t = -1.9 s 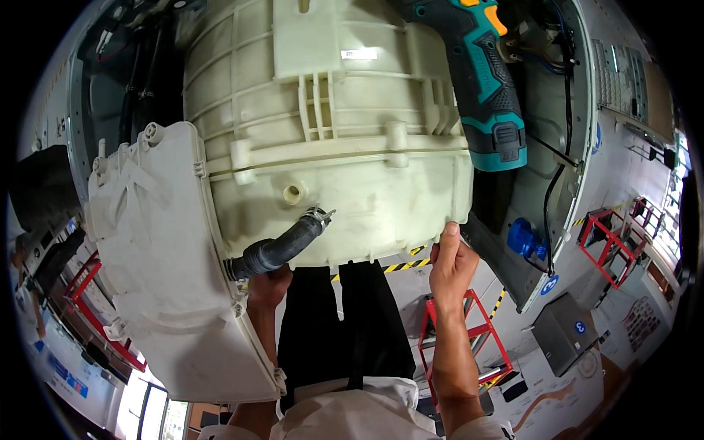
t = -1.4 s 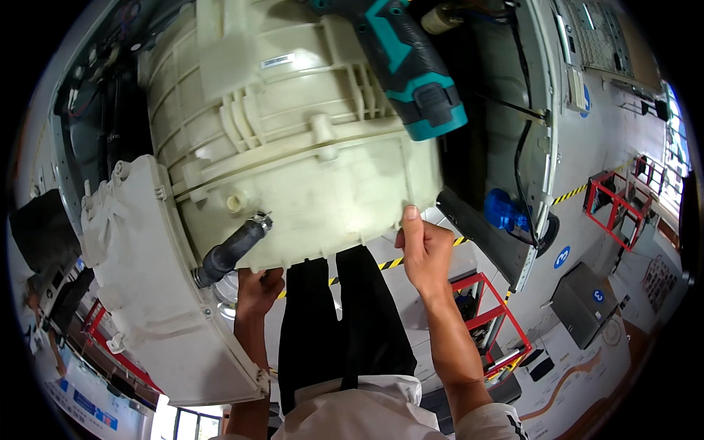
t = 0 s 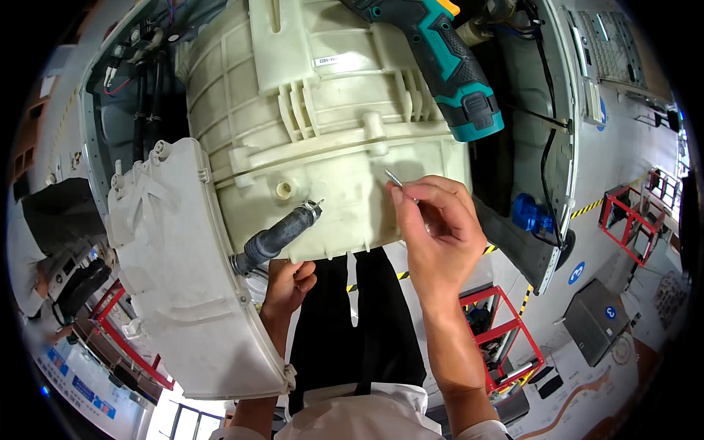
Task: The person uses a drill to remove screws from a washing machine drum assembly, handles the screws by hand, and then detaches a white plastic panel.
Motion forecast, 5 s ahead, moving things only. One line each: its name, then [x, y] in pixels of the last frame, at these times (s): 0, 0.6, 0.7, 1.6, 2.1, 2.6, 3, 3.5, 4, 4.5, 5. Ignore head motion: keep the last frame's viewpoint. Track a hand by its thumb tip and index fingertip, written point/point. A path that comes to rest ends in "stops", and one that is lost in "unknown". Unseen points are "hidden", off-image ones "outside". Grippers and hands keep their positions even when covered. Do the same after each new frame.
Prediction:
silver hex bolt: [394, 179] [390, 165] stops
right hand: [401, 198]/[406, 189] [392, 182]/[404, 178] [384, 184]/[398, 179] [385, 186]/[400, 180] [381, 188]/[398, 181] [384, 183]/[398, 179] stops

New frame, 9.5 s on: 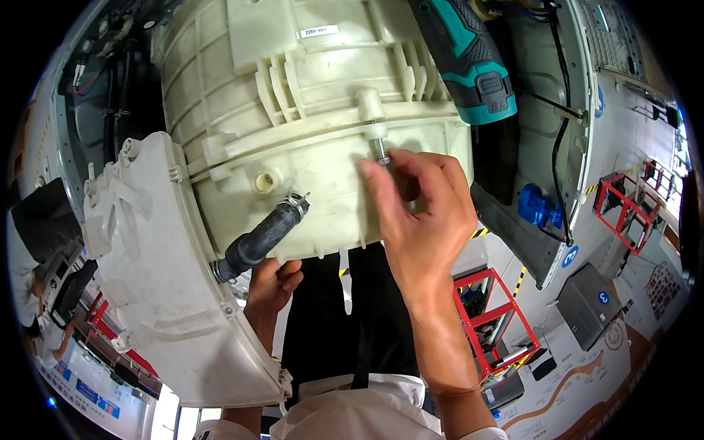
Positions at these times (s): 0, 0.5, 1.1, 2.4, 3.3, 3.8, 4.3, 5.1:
silver hex bolt: hidden hidden hidden hidden hidden hidden [309, 278] [377, 314]
left hand: [285, 250]/[287, 239] [286, 252]/[287, 236] [287, 251]/[288, 236] [288, 254]/[287, 239] [289, 251]/[289, 238] [282, 244]/[288, 240] [293, 255]/[319, 246] [375, 297]/[394, 258]
right hand: [375, 169]/[394, 161] [379, 164]/[398, 159] [374, 166]/[394, 162] [382, 166]/[400, 144] [382, 175]/[408, 152] [421, 246]/[432, 233] [405, 283]/[409, 272] [390, 307]/[395, 296]

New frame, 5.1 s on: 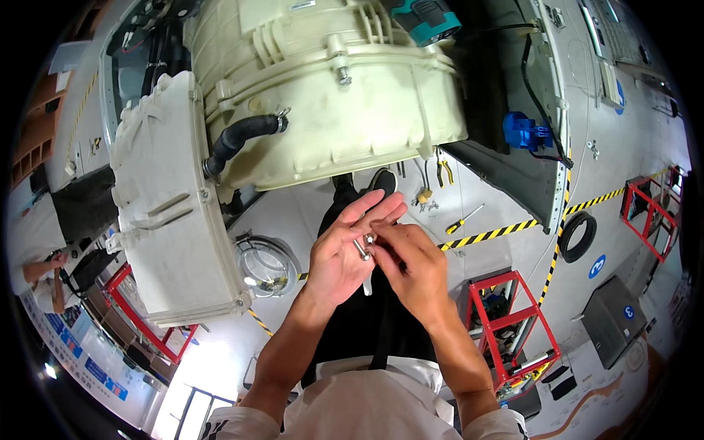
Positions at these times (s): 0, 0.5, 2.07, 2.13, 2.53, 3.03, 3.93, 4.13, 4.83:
silver hex bolt: [370, 239] [409, 234] [434, 77] [433, 75] stops
silver hex bolt: [361, 250] [357, 241] [322, 204] stops
left hand: [359, 229]/[380, 191] [354, 221]/[371, 193] [330, 174]/[349, 168] [330, 174]/[348, 169] [328, 174]/[347, 168] [328, 174]/[347, 168] [330, 172]/[348, 168] stops
right hand: [376, 247]/[379, 229] [411, 238]/[413, 223] [432, 89]/[441, 87] [432, 90]/[440, 88] [432, 88]/[441, 85] [433, 85]/[441, 83] [431, 84]/[440, 87] [433, 83]/[441, 87] [436, 77]/[444, 82]

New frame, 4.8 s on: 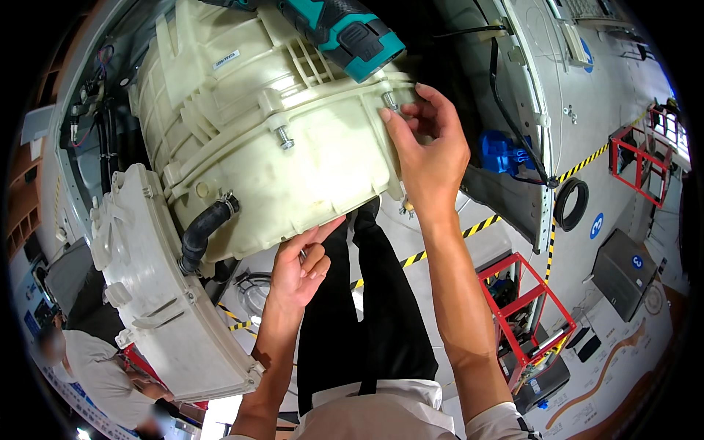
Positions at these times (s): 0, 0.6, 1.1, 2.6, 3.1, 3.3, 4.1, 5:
silver hex bolt: [303, 256] [301, 255] [303, 257] [310, 252] [328, 275] [338, 289] [348, 278] [238, 244]
white plastic panel with black hose: [158, 287] [158, 287] [158, 287] [158, 287] [158, 287] [158, 287] [158, 287] [146, 296]
left hand: [308, 223]/[320, 224] [308, 223]/[319, 227] [310, 223]/[319, 227] [313, 234]/[326, 227] [324, 262]/[332, 233] [321, 273]/[326, 237] [254, 287]/[196, 226] [154, 326]/[175, 327]
right hand: [394, 108]/[404, 110] [389, 111]/[402, 108] [391, 108]/[401, 110] [432, 197]/[438, 179] [370, 274]/[375, 260] [348, 297]/[349, 283] [361, 293]/[361, 277] [247, 263]/[250, 241]

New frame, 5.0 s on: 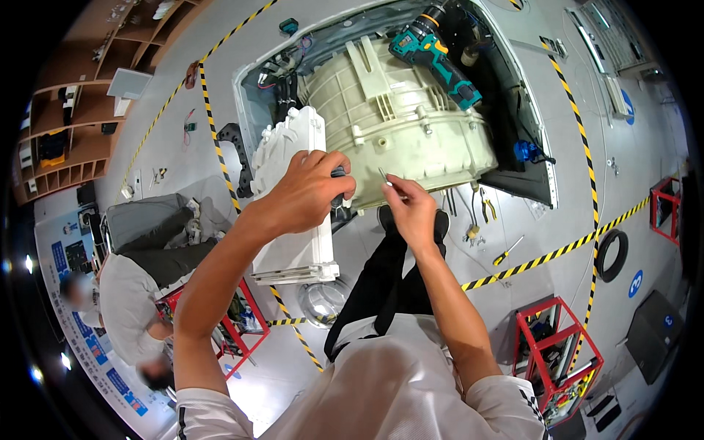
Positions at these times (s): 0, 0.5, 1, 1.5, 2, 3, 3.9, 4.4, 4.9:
silver hex bolt: [384, 176] [360, 167] [350, 146] [350, 144] [353, 144] [353, 147] [356, 145] stops
left hand: [320, 196]/[343, 195] [308, 196]/[322, 197] [304, 202]/[318, 198] [306, 204]/[321, 198] [308, 204]/[324, 198] [306, 201]/[322, 196] [313, 198]/[328, 194] [350, 210]/[333, 200] [340, 195]/[342, 180]
right hand: [387, 187]/[391, 177] [366, 167]/[369, 162] [365, 162]/[368, 158] [364, 158]/[368, 156] [366, 160]/[372, 159] [366, 159]/[372, 156] [365, 163]/[372, 165] [396, 203]/[392, 208] [324, 216]/[321, 192]

